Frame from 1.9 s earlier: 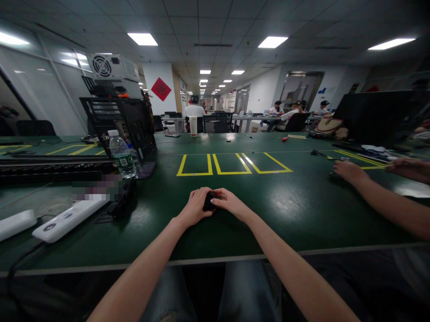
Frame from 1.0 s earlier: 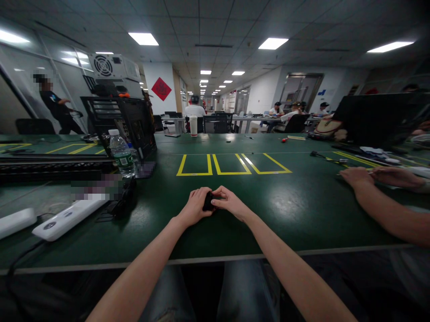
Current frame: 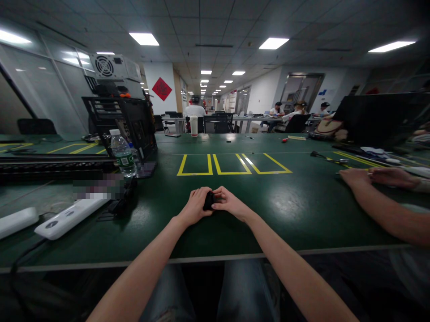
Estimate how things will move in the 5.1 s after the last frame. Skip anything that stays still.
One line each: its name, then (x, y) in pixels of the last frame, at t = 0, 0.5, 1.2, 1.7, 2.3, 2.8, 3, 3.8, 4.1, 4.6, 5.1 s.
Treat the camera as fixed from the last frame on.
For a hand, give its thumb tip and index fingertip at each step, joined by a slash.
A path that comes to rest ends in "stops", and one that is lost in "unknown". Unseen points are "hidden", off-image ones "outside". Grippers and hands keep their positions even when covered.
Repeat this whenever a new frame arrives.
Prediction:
left hand: (212, 210)/(215, 193) (212, 210)/(214, 193) (212, 210)/(214, 193) (212, 210)/(214, 193) (213, 209)/(214, 193) (212, 210)/(214, 193) (213, 209)/(215, 193) (212, 210)/(214, 193) (213, 209)/(214, 193) (214, 209)/(215, 188) (216, 210)/(211, 182)

